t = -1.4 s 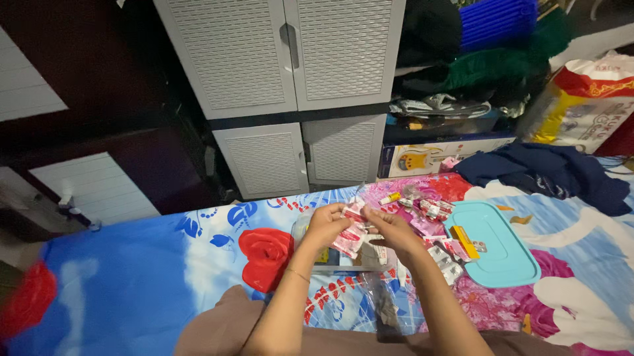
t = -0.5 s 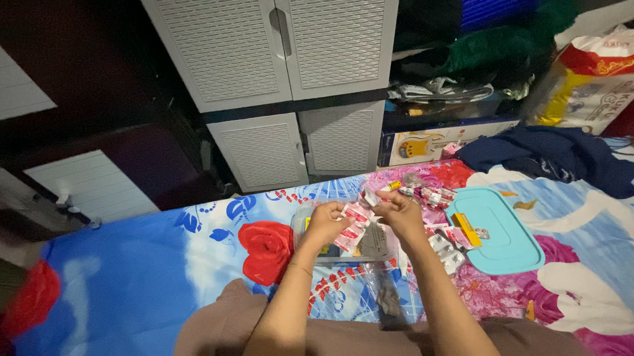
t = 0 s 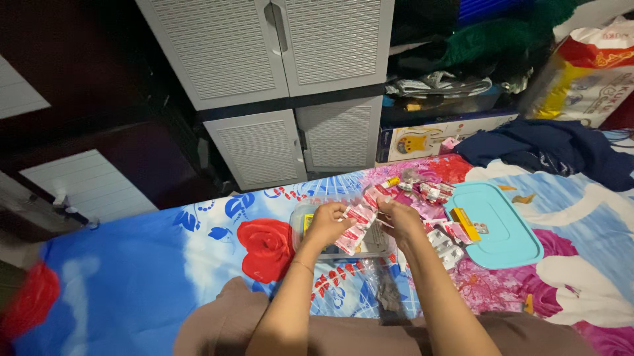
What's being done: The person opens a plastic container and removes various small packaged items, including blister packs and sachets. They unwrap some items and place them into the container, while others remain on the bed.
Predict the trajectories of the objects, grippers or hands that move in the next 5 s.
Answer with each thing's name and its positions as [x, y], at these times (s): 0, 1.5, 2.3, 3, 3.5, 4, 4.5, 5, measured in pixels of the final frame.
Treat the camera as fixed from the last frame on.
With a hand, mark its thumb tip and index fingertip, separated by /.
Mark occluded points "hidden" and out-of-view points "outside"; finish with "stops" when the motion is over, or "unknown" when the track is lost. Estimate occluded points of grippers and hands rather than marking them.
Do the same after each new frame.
pink and white medicine strip: [359, 220] [358, 205] [355, 221] [358, 216] [352, 224] [351, 223] [349, 211] [348, 211]
left hand: [354, 221]/[351, 215] [345, 206]/[351, 206] [347, 212]/[352, 211] [356, 214]/[356, 212] [354, 206]/[354, 211] stops
right hand: [380, 203]/[379, 203] [372, 203]/[375, 194] [365, 214]/[364, 211] [360, 216]/[364, 213] [359, 210]/[362, 208] [358, 208]/[360, 207] [362, 202]/[365, 196] [355, 215]/[361, 208]

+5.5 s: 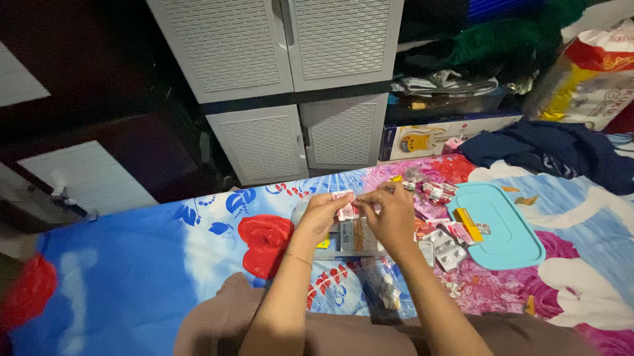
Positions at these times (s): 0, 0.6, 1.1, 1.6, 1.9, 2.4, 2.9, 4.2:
pink and white medicine strip: [347, 206] [347, 200] [346, 201] [340, 203] [324, 203] [377, 219] [378, 215] [364, 199]
larger torn pink wrapper piece: hidden hidden hidden hidden [392, 196] [392, 289] stops
left hand: [348, 198]/[352, 200] [352, 200]/[352, 195] [351, 201]/[348, 194] [344, 200]/[341, 198] [324, 197]/[323, 197] [377, 215]/[377, 213] [378, 209]/[381, 210] [364, 199]/[364, 207]
right hand: [358, 205]/[362, 199] [355, 210]/[363, 203] [352, 218]/[361, 204] [353, 221]/[355, 213] [374, 201]/[376, 194] [390, 271]/[388, 265] [390, 212]/[386, 208] [373, 198]/[371, 195]

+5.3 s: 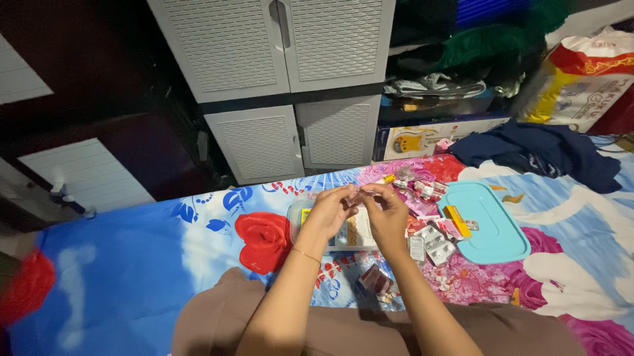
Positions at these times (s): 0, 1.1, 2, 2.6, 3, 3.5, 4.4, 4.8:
pink and white medicine strip: [355, 199] [359, 209] [369, 240] [384, 231] [328, 227] [331, 233] [333, 223] [333, 212]
pink plastic pouch: [422, 207] [422, 207] [422, 207] [424, 187] [437, 180] [443, 187] [444, 190] [440, 185]
left hand: [348, 187]/[352, 190] [353, 203]/[355, 202] [376, 237]/[377, 236] [381, 228]/[382, 229] [330, 221]/[326, 221] [324, 227]/[328, 225] [331, 238]/[329, 236] [326, 208]/[328, 208]
right hand: [363, 195]/[364, 187] [367, 230]/[364, 220] [408, 195]/[413, 193] [412, 200]/[416, 194] [443, 187]/[444, 185] [451, 190]/[450, 186] [448, 194]/[443, 186] [445, 190]/[440, 184]

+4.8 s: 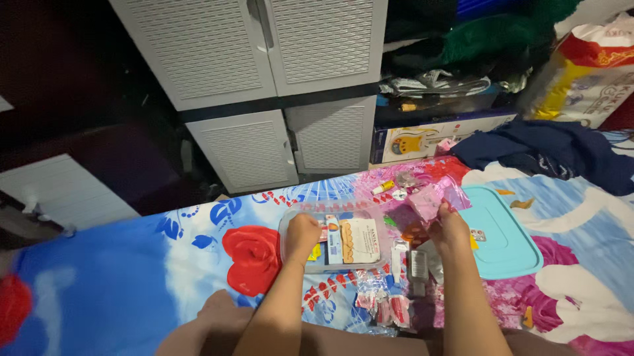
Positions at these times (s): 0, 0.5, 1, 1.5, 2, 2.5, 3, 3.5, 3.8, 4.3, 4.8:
pink plastic pouch: [437, 199] [409, 196] [397, 212] stops
orange blister pack: [415, 232] [415, 232] [416, 232] [361, 220] [341, 225] [329, 221] [331, 223] [325, 222] [308, 236] [315, 237] [318, 237]
left hand: [315, 227]/[318, 226] [316, 221]/[314, 215] [393, 243]/[391, 236] [352, 218]/[349, 209] [331, 221]/[335, 217] [322, 213]/[329, 215] [321, 213]/[327, 224] [313, 215]/[316, 223] [298, 227]/[301, 225] [309, 232]/[309, 230] [388, 235]/[387, 223]
right hand: [443, 203]/[437, 196] [423, 205]/[423, 198] [412, 232]/[418, 224] [377, 212]/[374, 211] [359, 215]/[354, 213] [347, 229]/[344, 222] [349, 223]/[343, 224] [346, 227]/[340, 229] [366, 219]/[362, 219] [454, 206]/[450, 203] [430, 255]/[437, 255]

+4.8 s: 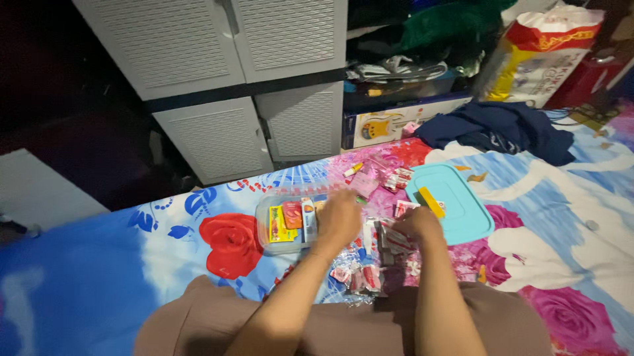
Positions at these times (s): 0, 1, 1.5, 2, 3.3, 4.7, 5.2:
silver pill strip with red stripes: [395, 238] [312, 182] [318, 184] [320, 191] [309, 223] [271, 200] [289, 207]
left hand: [357, 208]/[355, 197] [302, 184]/[303, 187] [305, 187]/[310, 187] [304, 191]/[310, 193] [318, 203]/[314, 205] [265, 185]/[266, 187] [284, 191]/[285, 192]
right hand: [396, 225]/[403, 224] [338, 187]/[335, 192] [345, 176]/[340, 180] [349, 177]/[338, 180] [321, 203]/[323, 206] [355, 251]/[349, 248] [311, 209]/[312, 204]

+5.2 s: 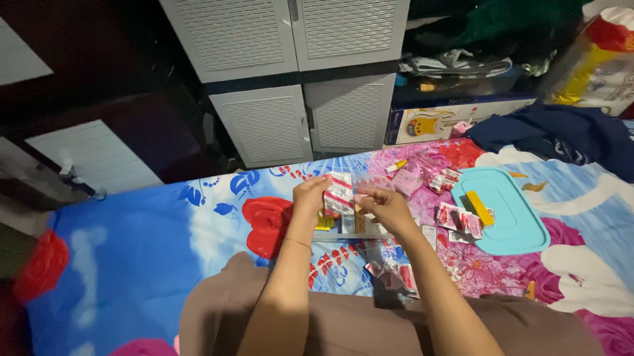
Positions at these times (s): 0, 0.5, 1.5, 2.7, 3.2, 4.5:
orange blister pack: [332, 206] [332, 206] [330, 203] [305, 179] [309, 181] [359, 202]
silver pill strip with red stripes: [339, 193] [376, 181] [386, 181] [335, 195] [316, 209] hidden
left hand: [330, 177]/[331, 178] [335, 181]/[327, 179] [324, 201]/[323, 189] [299, 182]/[297, 173] [304, 182]/[302, 174] [353, 202]/[353, 192]
right hand: [358, 198]/[358, 193] [380, 187]/[381, 190] [392, 187]/[392, 188] [339, 197]/[343, 186] [320, 205]/[322, 194] [374, 215]/[374, 199]

